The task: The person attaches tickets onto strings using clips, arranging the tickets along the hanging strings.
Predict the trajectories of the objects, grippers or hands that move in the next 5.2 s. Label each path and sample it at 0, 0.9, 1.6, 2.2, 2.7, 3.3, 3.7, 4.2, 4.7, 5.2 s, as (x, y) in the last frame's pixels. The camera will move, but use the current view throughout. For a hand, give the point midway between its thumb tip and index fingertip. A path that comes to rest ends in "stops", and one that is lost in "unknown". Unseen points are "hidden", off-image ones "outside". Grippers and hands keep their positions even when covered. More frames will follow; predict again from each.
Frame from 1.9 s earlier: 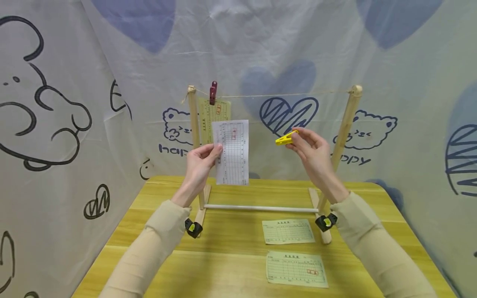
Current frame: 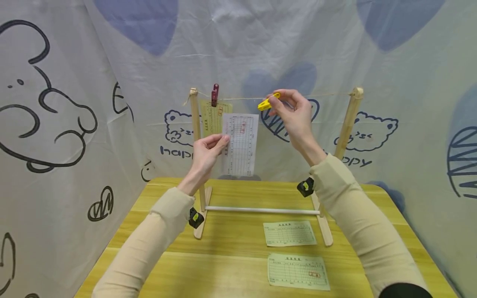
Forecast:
white paper ticket: (240, 145) (244, 140) (250, 137) (250, 136) stops
yellow clothespin: (267, 103) (261, 94) (257, 92) (255, 93) (253, 94) stops
left hand: (227, 138) (231, 134) (236, 131) (237, 130) (238, 129) stops
right hand: (268, 99) (260, 91) (256, 85) (252, 84) (249, 85) (250, 87) (248, 88) (247, 90) stops

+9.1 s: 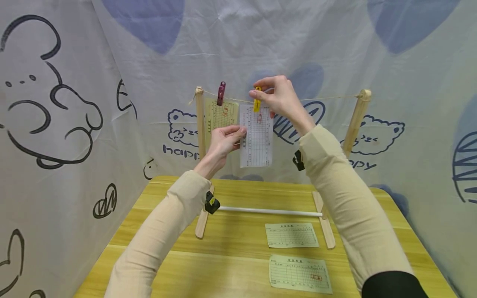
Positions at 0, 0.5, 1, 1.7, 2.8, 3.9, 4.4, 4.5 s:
pale green ticket: (291, 235) (291, 235) (291, 235) (291, 235) (291, 230) (249, 235) (242, 237) (241, 237)

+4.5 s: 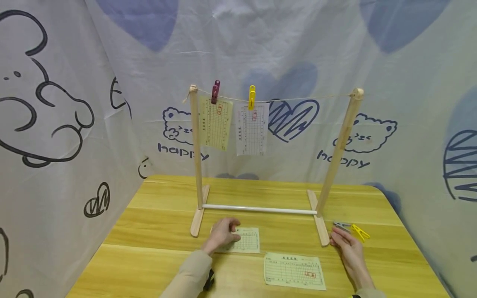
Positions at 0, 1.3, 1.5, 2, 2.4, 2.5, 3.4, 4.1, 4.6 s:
right hand: (326, 226) (332, 226) (340, 228) (337, 225) (337, 225) (337, 226) (329, 229) (331, 231) (333, 228)

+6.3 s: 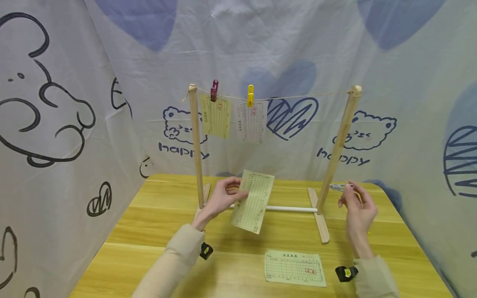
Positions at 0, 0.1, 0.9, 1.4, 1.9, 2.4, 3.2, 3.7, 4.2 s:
pale green ticket: (253, 202) (254, 198) (276, 173) (282, 155) (284, 143) (286, 136) stops
gray clothespin: (340, 187) (338, 183) (322, 136) (313, 109) (301, 93) (294, 90) (289, 92) stops
left hand: (245, 187) (246, 185) (262, 161) (267, 146) (270, 133) (273, 125) (272, 122) stops
right hand: (340, 182) (338, 178) (323, 132) (312, 105) (298, 91) (292, 85) (286, 83) (284, 85) (282, 88)

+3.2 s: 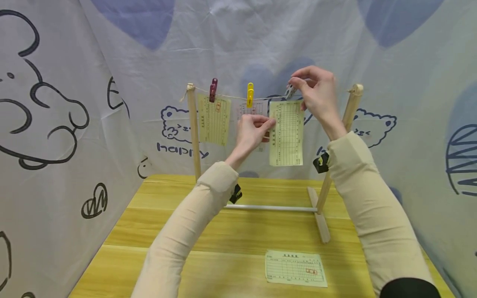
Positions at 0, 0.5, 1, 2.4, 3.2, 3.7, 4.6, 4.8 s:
left hand: (272, 122) (272, 121) (273, 120) (269, 121) (271, 127) (269, 126) (280, 201) (286, 226)
right hand: (286, 82) (284, 85) (282, 87) (281, 89) (281, 91) (280, 92) (327, 186) (333, 205)

